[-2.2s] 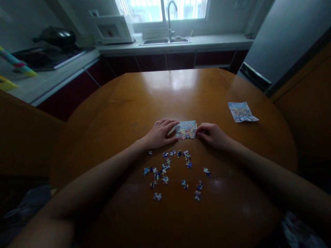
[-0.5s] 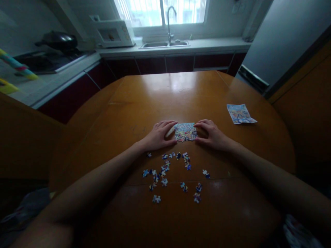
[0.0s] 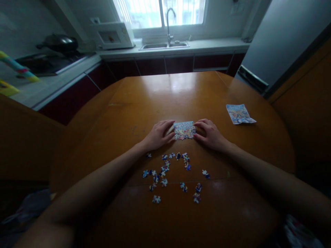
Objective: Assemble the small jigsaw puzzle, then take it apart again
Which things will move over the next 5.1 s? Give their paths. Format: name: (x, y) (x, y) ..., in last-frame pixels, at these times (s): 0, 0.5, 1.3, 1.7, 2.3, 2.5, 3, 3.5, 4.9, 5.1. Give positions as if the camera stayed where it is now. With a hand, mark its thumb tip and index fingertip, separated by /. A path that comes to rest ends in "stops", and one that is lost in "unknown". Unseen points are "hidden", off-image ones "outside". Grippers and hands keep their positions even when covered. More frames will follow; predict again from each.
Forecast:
right hand: (195, 135)/(193, 127) (196, 133)/(194, 127) (197, 133)/(195, 128) (197, 133)/(195, 128) (172, 181)/(164, 182) (166, 184)/(163, 184) (169, 188)/(170, 190) (173, 187)/(172, 190) (173, 185)/(170, 187) (175, 178)/(173, 182)

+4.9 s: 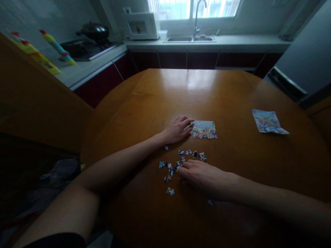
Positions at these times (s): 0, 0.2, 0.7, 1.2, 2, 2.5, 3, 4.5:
pale blue jigsaw piece: hidden hidden (196, 129) (198, 131) (197, 133) (196, 135) (195, 138) (196, 139)
left hand: (193, 128)/(196, 123) (191, 126)/(194, 122) (194, 130)/(197, 127) (196, 136)/(196, 133) (194, 136)/(194, 133) (192, 131)/(191, 131) (187, 132)/(197, 136) (192, 136)/(199, 140)
right hand: (187, 181)/(184, 182) (190, 174)/(188, 177) (200, 130)/(199, 130) (198, 135)/(198, 129) (200, 136)/(202, 135) (199, 137)/(198, 140) (198, 140)/(195, 144) (206, 133)/(199, 135)

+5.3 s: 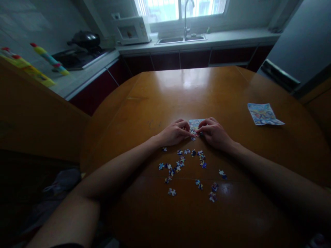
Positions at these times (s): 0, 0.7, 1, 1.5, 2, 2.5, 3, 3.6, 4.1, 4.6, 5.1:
dark multicolored jigsaw piece: (168, 180) (168, 180) (168, 180) (168, 180) (168, 180) hidden hidden (200, 132) (198, 133) (197, 135) (196, 138)
left hand: (189, 136)/(196, 138) (187, 136)/(194, 139) (188, 139)/(194, 142) (184, 128)/(192, 129) (186, 128)/(190, 129) (186, 129)/(189, 133) (188, 129)/(189, 132) (198, 140)/(198, 132) (196, 136)/(198, 132) (191, 135)/(196, 134) (190, 138)/(196, 142)
right hand: (202, 132)/(196, 135) (204, 131)/(197, 135) (203, 131)/(196, 135) (203, 131)/(196, 135) (182, 158)/(179, 160) (166, 181)/(166, 179) (172, 167)/(166, 174) (201, 133)/(202, 131) (199, 137)/(198, 133) (202, 135)/(199, 137) (199, 138)/(196, 142)

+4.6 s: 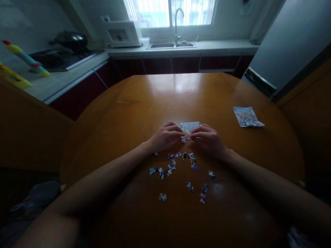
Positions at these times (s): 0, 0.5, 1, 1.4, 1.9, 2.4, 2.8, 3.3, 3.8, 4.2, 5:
left hand: (182, 138)/(187, 137) (181, 142)/(187, 145) (181, 142)/(187, 145) (181, 141)/(189, 141) (183, 145)/(189, 143) (183, 144)/(190, 142) (183, 143)/(190, 142) (182, 143)/(190, 141) (181, 143)/(190, 141) (181, 140)/(186, 139) (181, 136)/(184, 136)
right hand: (192, 138)/(190, 141) (190, 141)/(187, 145) (191, 141)/(187, 144) (200, 133)/(194, 135) (193, 139)/(186, 142) (195, 132)/(194, 124) (190, 137)/(191, 125) (191, 137)/(191, 125) (192, 136)/(190, 126) (192, 137)/(190, 129) (182, 166)/(170, 166)

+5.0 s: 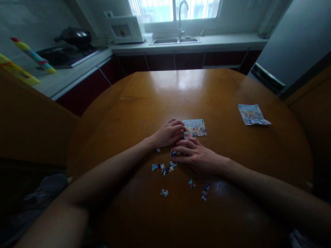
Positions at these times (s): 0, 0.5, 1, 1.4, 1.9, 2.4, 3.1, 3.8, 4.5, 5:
blue and white jigsaw piece: (176, 159) (176, 159) (182, 159) (183, 160) (183, 160) hidden hidden hidden (191, 138) (191, 137)
left hand: (183, 133)/(187, 133) (183, 132)/(187, 133) (182, 133)/(187, 133) (183, 133)/(187, 133) (183, 133)/(187, 134) (182, 133)/(187, 135) (183, 134)/(187, 135) (183, 133)/(186, 134) (188, 141)/(189, 138) (188, 142)/(188, 138)
right hand: (184, 163)/(172, 162) (184, 166)/(175, 166) (185, 159)/(182, 160) (186, 161)/(183, 161) (189, 160)/(186, 162) (188, 159)/(187, 160) (188, 162)/(188, 163) (190, 155)/(191, 158) (194, 138)/(195, 138) (194, 142)/(192, 144)

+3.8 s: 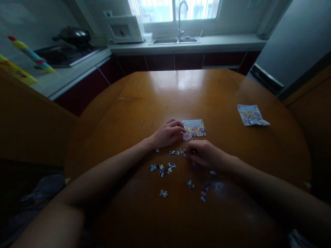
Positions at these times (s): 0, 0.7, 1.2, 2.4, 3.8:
left hand: (182, 134)/(186, 134) (187, 141)/(188, 138) (188, 142)/(187, 139) (184, 141)/(194, 139) (186, 144)/(195, 139)
right hand: (190, 156)/(190, 158) (193, 139)/(194, 138) (193, 143)/(191, 145) (197, 140)/(194, 144) (197, 132)/(196, 122)

